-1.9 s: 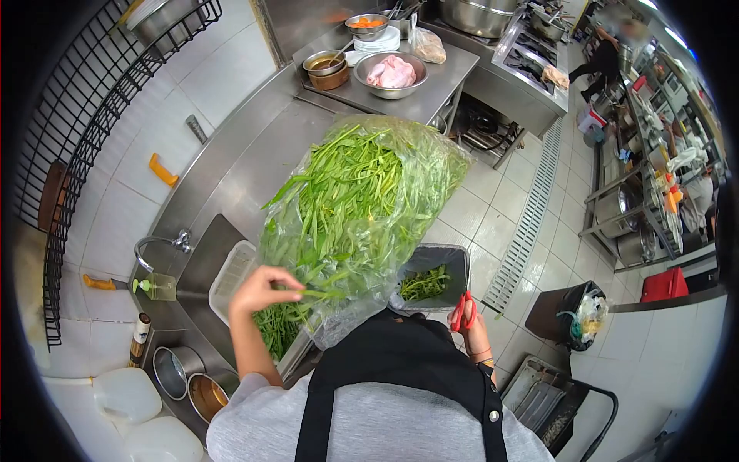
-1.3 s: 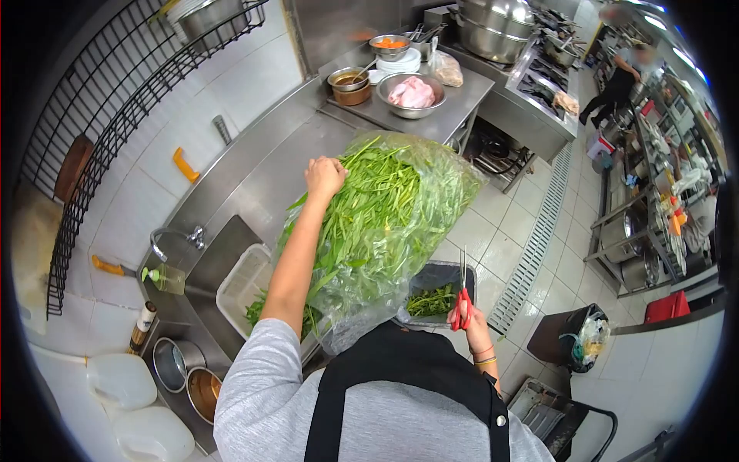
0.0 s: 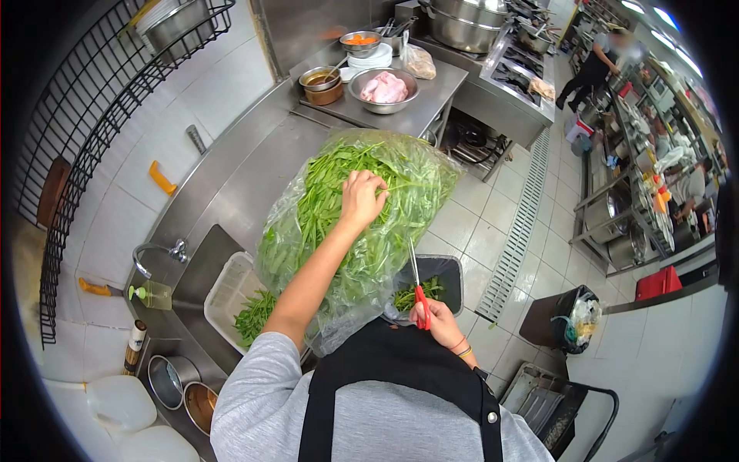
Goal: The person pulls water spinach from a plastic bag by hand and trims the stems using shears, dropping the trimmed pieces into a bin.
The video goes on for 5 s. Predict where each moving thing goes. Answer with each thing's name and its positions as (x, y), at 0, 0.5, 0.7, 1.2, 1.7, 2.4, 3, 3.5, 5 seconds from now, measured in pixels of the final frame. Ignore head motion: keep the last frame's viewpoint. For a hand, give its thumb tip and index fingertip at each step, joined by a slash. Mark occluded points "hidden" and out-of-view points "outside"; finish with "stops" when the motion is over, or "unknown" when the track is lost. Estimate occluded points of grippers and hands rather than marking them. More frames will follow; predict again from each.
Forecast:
red-handled kitchen shears: (419, 291) (446, 289) (455, 299) (461, 288) (436, 274) (437, 283) (418, 284) (428, 286) (435, 291)
thin water spinach stalk: (386, 187) (424, 257) (384, 229) (289, 299) hidden hidden hidden hidden hidden
bunch of water spinach: hidden hidden hidden hidden hidden (358, 210) (371, 231) (395, 248) (316, 197)
left hand: (385, 194)/(383, 188) (425, 259)/(424, 255) (397, 232)/(393, 226) (273, 280)/(267, 271) (327, 187)/(315, 175) (361, 212)/(359, 207) (370, 232)/(365, 231) (400, 240)/(400, 241) (323, 194)/(317, 185)
right hand: (415, 305)/(413, 317) (443, 297)/(438, 312) (453, 300)/(445, 319) (462, 289)/(450, 310) (437, 279)/(429, 300) (437, 290)/(430, 308) (418, 295)/(414, 312) (428, 299)/(419, 317) (435, 297)/(427, 316)

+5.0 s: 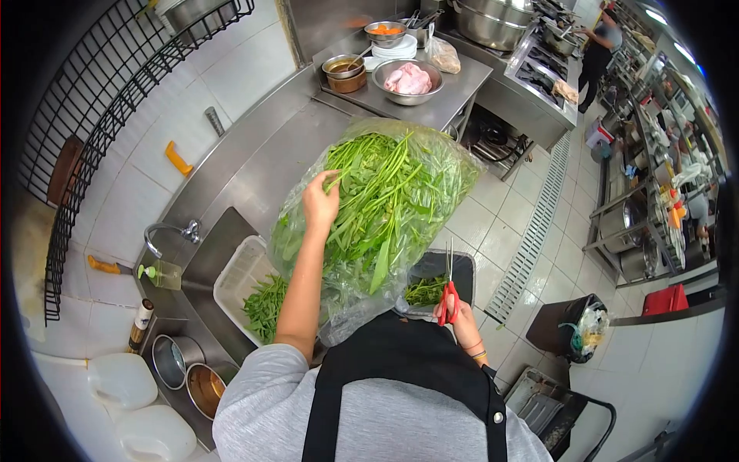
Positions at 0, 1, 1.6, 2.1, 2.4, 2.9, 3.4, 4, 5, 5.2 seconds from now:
red-handled kitchen shears: (449, 288) (453, 290) (467, 313) (469, 306) (465, 299) (444, 288) (452, 296) (457, 296) (451, 289) (431, 288)
bunch of water spinach: (335, 185) (407, 206) (398, 253) (365, 199) (357, 203) (359, 200) (382, 257) (355, 207) (357, 185) (359, 186)
left hand: (342, 182)/(337, 173) (423, 212)/(417, 206) (451, 273)/(447, 257) (370, 178)/(381, 168) (375, 196)/(369, 189) (370, 197)/(362, 192) (413, 268)/(425, 262) (357, 208)/(344, 204) (357, 191)/(347, 183) (360, 190)/(347, 182)
right hand: (449, 294)/(439, 313) (459, 313)/(438, 323) (468, 316)/(451, 335) (471, 310)/(452, 328) (463, 305)/(448, 322) (441, 302)/(431, 315) (448, 310)/(438, 323) (455, 306)/(444, 324) (448, 301)/(441, 319) (429, 306)/(424, 318)

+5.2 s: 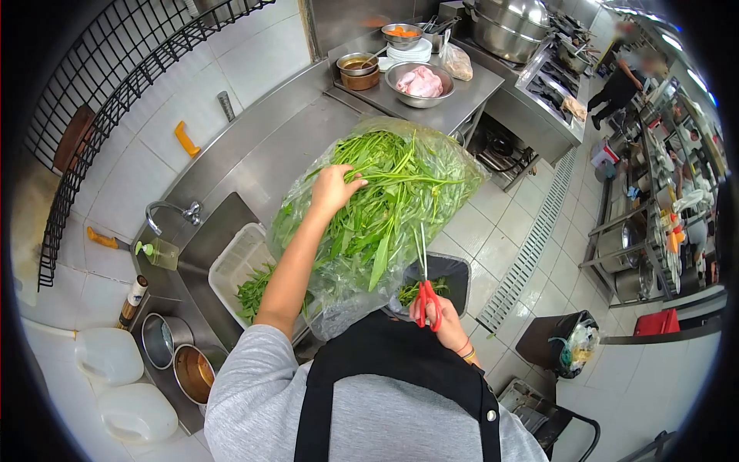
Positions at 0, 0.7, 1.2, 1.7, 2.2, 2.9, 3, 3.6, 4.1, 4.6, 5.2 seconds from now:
red-handled kitchen shears: (426, 285) (456, 296) (468, 305) (448, 286) (414, 275) (405, 275) (415, 278) (420, 283) (433, 282) (451, 300) (450, 284)
bunch of water spinach: (364, 180) (411, 263) (299, 224) (271, 298) hidden hidden hidden hidden hidden hidden hidden
bunch of water spinach: hidden hidden hidden hidden (383, 224) (376, 246) (385, 247) (384, 231) (406, 243) (402, 262) (351, 195)
left hand: (365, 184)/(352, 176) (430, 272)/(438, 263) (270, 192)/(275, 195) (252, 270)/(232, 254) (395, 223)/(383, 219) (371, 252)/(371, 252) (381, 256)/(381, 257) (381, 232)/(388, 235) (406, 243)/(409, 248) (434, 267)/(427, 266) (360, 199)/(349, 194)
right hand: (423, 303)/(417, 315) (456, 305)/(438, 322) (472, 312)/(450, 325) (447, 292)/(435, 309) (407, 299)/(410, 304) (409, 291)/(404, 307) (418, 291)/(411, 309) (421, 299)/(419, 311) (433, 299)/(425, 311) (452, 305)/(439, 322) (454, 290)/(437, 309)

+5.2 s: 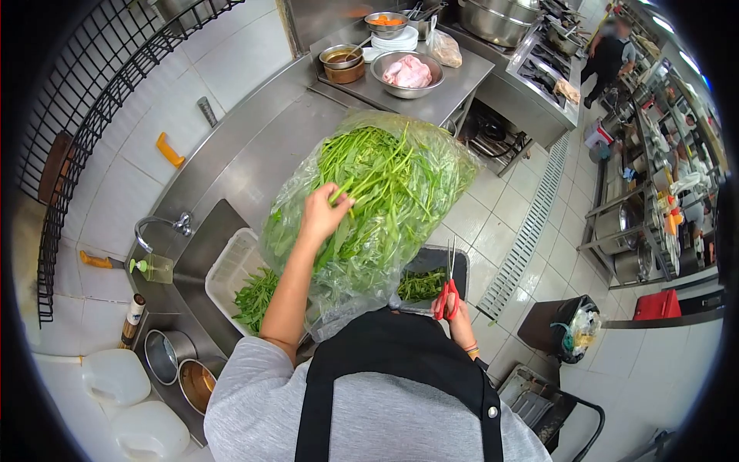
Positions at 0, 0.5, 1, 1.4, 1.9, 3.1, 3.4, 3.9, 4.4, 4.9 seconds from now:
red-handled kitchen shears: (449, 285) (447, 286) (435, 282) (425, 279) (434, 277) (427, 283) (432, 294) (448, 309) (445, 296) (445, 305)
bunch of water spinach: (341, 199) (352, 163) (327, 172) (344, 174) (394, 215) (382, 244) (386, 271) (373, 228) (329, 197) (330, 188)
left hand: (351, 203)/(339, 198) (370, 165)/(364, 164) (340, 170)/(338, 165) (354, 182)/(348, 179) (401, 219)/(398, 214) (391, 247)/(385, 237) (392, 278)/(401, 266) (387, 237)/(383, 228) (321, 191)/(315, 186) (325, 185)/(323, 178)
right hand: (453, 292)/(437, 310) (446, 294)/(436, 311) (430, 296)/(425, 308) (422, 294)/(416, 303) (432, 297)/(423, 304) (426, 298)/(419, 310) (432, 309)/(425, 321) (446, 319)/(439, 333) (443, 305)/(435, 321) (458, 333)/(435, 331)

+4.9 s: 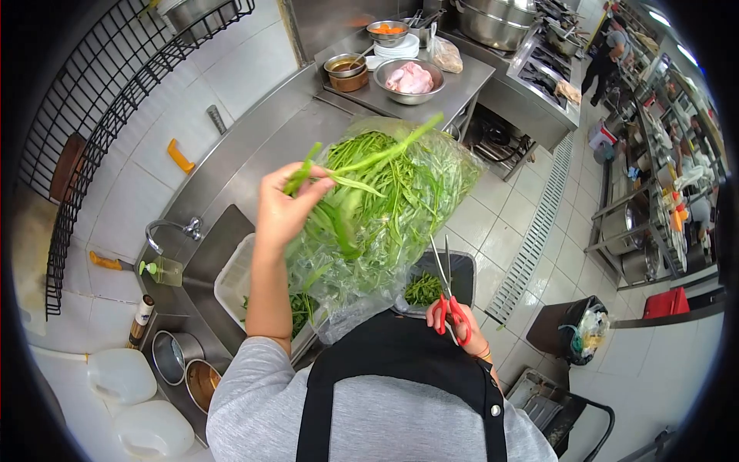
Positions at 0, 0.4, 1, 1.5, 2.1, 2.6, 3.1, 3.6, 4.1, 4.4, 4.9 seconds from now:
red-handled kitchen shears: (448, 299) (469, 294) (480, 308) (449, 308) (462, 307) (467, 306) (466, 303) (466, 306) (472, 313) (466, 305) (468, 304)
bunch of water spinach: (335, 185) (427, 235) (397, 264) (280, 305) hidden hidden hidden hidden hidden hidden hidden
left hand: (330, 183)/(328, 177) (426, 238)/(428, 228) (403, 260)/(398, 252) (264, 259)/(248, 241) (383, 193)/(383, 172) (412, 236)/(420, 232) (413, 165)/(427, 149) (442, 203)/(445, 194) (432, 192)/(427, 177) (393, 178)/(386, 166) (358, 179)/(354, 170)
right hand: (461, 326)/(439, 327) (494, 316)/(452, 330) (488, 311)/(465, 322) (453, 294)/(444, 320) (475, 298)/(454, 321) (480, 299)/(458, 318) (476, 296)/(459, 316) (475, 299)/(458, 319) (480, 305)/(462, 324) (473, 298)/(456, 318) (474, 298)/(457, 318)

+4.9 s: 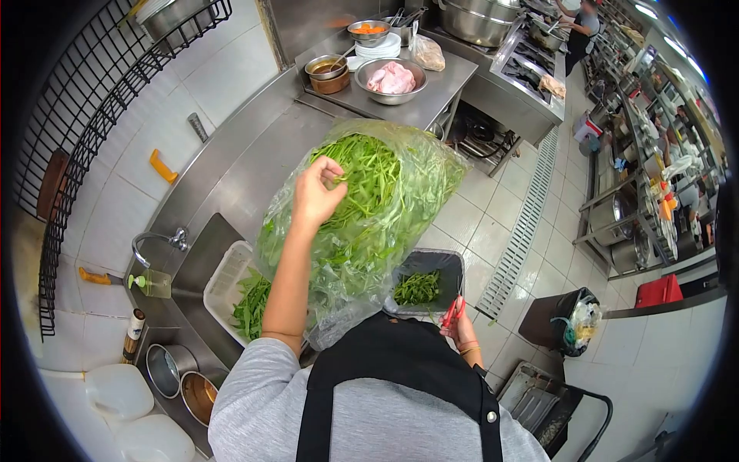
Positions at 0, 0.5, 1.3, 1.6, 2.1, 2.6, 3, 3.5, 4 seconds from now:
red-handled kitchen shears: (457, 304) (453, 301) (453, 302) (456, 300) (458, 308) (442, 307) (438, 306) (441, 302) (445, 293)
leafy water spinach stalk: (346, 179) (305, 107) hidden hidden hidden hidden hidden hidden hidden
small leafy spinach sprig: hidden hidden (359, 164) (418, 169) hidden hidden hidden hidden hidden
long water spinach stalk: hidden hidden hidden hidden (356, 191) (332, 111) (346, 138) (343, 136) (362, 143)
left hand: (341, 185)/(336, 176) (253, 129)/(238, 129) (358, 172)/(354, 164) (396, 179)/(392, 167) (355, 188)/(348, 183) (330, 122)/(334, 121) (324, 123)/(328, 115) (334, 130)/(343, 120) (367, 143)/(377, 135)
right hand: (463, 297)/(447, 318) (457, 294)/(443, 314) (460, 297)/(444, 315) (461, 297)/(445, 316) (458, 304)/(449, 325) (437, 306)/(443, 325) (432, 310)/(441, 327) (435, 306)/(444, 323) (439, 301)/(446, 318)

